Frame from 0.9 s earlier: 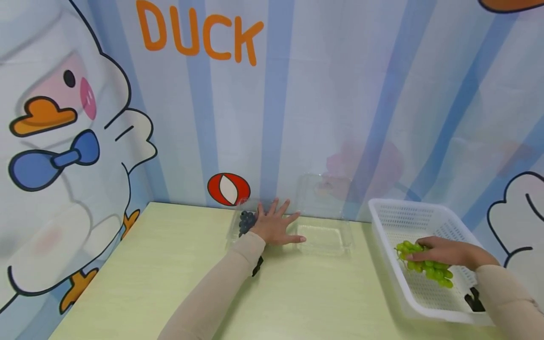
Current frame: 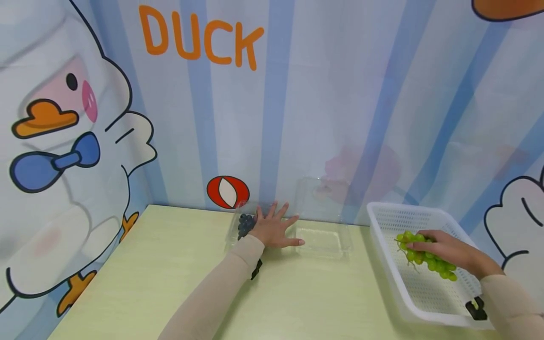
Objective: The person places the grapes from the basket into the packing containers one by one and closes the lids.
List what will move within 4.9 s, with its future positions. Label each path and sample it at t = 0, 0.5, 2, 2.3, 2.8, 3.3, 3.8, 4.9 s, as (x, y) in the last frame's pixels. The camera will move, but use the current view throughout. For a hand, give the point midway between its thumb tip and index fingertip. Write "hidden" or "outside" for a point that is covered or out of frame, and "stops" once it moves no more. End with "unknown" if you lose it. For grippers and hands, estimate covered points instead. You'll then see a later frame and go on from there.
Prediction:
bunch of green grapes: (426, 255) (425, 253) (413, 245) (410, 245) (406, 244) (400, 243) (393, 242) (370, 231)
right hand: (398, 241) (396, 236) (386, 232) (385, 231) (382, 232) (377, 231) (370, 231) (347, 220)

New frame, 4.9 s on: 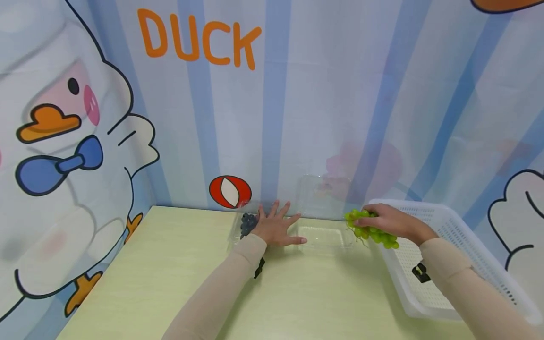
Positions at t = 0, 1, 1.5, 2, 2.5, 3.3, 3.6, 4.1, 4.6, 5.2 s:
bunch of green grapes: (371, 229) (352, 224) (348, 222) (342, 223) (337, 225) (331, 226) (329, 228) (326, 230) (324, 232) (319, 233)
right hand: (349, 218) (332, 210) (328, 213) (325, 215) (320, 214) (317, 210) (314, 213) (312, 220) (310, 220) (307, 223)

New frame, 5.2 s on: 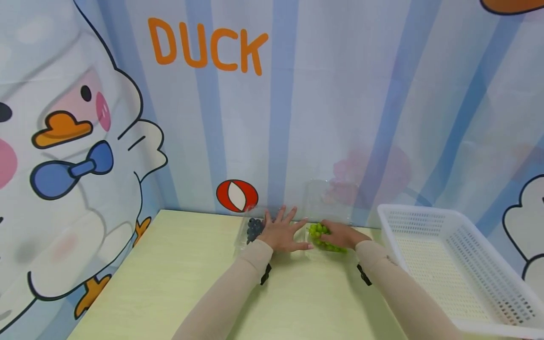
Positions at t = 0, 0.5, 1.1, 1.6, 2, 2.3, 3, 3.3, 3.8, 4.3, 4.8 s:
right hand: (314, 228) (315, 232) (315, 228) (315, 229) (315, 231) (315, 232) (315, 229) (316, 228) (322, 225) (339, 225) (349, 231)

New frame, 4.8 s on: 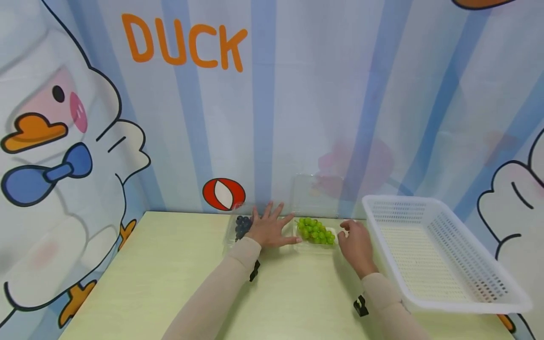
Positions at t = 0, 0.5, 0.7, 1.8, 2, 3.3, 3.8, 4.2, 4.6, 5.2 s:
right hand: (335, 224) (342, 229) (341, 232) (338, 238) stops

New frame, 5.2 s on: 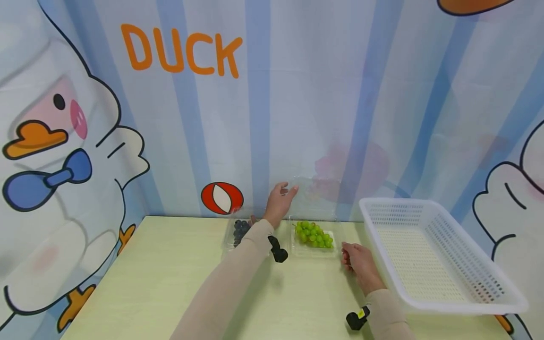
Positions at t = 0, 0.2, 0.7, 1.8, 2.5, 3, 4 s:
left hand: (290, 183) (291, 183) (290, 185) (293, 191) (293, 199) (293, 204) (292, 216)

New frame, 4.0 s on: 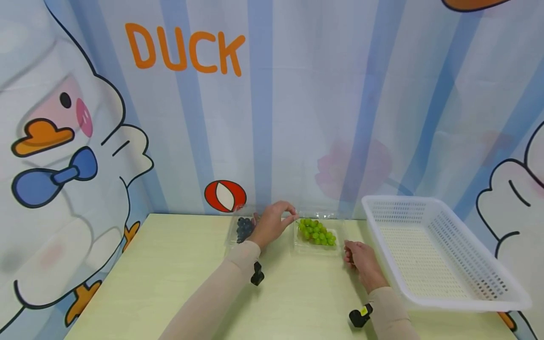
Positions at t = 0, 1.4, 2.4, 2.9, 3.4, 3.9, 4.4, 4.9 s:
left hand: (295, 213) (293, 226) (292, 232) (292, 233) (292, 233) (293, 229) stops

